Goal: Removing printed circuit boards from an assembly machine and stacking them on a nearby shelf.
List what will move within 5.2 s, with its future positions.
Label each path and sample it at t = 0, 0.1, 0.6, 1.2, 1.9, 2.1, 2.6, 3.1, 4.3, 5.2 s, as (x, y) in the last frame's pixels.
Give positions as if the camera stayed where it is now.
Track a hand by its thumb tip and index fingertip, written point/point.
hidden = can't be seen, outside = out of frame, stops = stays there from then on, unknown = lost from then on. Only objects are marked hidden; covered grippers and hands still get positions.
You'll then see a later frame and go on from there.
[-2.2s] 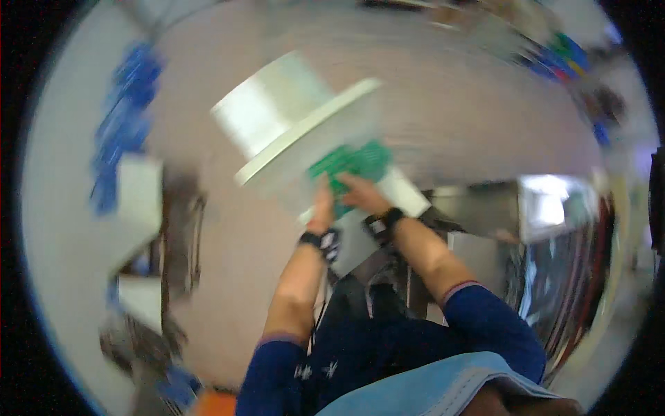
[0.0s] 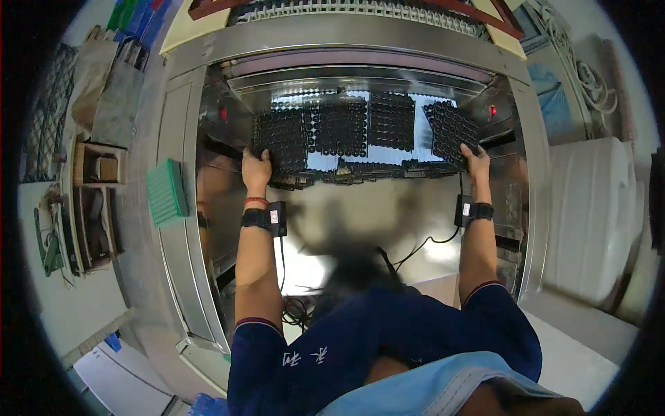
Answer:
stack of black circuit boards: (279, 141) (279, 144) (278, 143) (324, 128) (326, 134) (326, 134) (329, 132) (329, 132) (302, 223) (309, 247)
black perforated circuit boards: (452, 131) (430, 130) (400, 126) hidden hidden hidden hidden hidden hidden hidden
black perforated circuit boards: hidden hidden (445, 131) (395, 124) (388, 126) (390, 129) (401, 133) hidden hidden hidden
black perforated circuit board: hidden hidden hidden hidden hidden hidden hidden (388, 122) (392, 119) (343, 131)
left hand: (264, 150)/(245, 146) (263, 153)/(248, 153) (263, 152)/(251, 152) (306, 135)/(289, 131) (283, 137)/(259, 135) (260, 134)/(245, 132) (306, 134)/(293, 126) (310, 124)/(293, 127) (288, 224)/(292, 215) (290, 248)/(299, 239)
right hand: (459, 145)/(468, 141) (433, 140)/(440, 135) (448, 144)/(470, 137) (408, 134)/(426, 127) (383, 140)/(420, 120) (385, 141)/(418, 126) (411, 140)/(420, 136) (342, 140)/(358, 129) (380, 160)/(389, 132) (363, 162)/(351, 149)

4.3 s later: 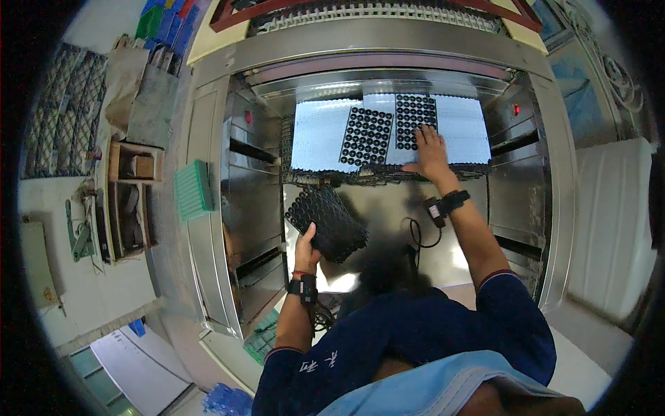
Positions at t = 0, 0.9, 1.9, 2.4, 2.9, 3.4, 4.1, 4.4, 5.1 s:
stack of black circuit boards: (327, 223) (333, 246) (353, 236) (362, 219) (546, 231) (553, 238) stops
black perforated circuit board: (417, 121) (367, 134) hidden hidden hidden hidden hidden hidden hidden
left hand: (313, 223)/(318, 215) (314, 246)/(323, 238) (349, 238)/(343, 226) (361, 237)/(361, 229) (382, 227)/(387, 216) (369, 219)/(373, 214) (259, 250)/(241, 244) (227, 282)/(199, 280) (228, 279)/(200, 276)
right hand: (404, 162)/(413, 134) (386, 164)/(374, 152) (363, 238)/(359, 221) (376, 235)/(378, 223) (553, 259)/(552, 251) (565, 293)/(574, 293) (502, 278)/(505, 275) (497, 281)/(501, 277) (496, 282)/(504, 277)

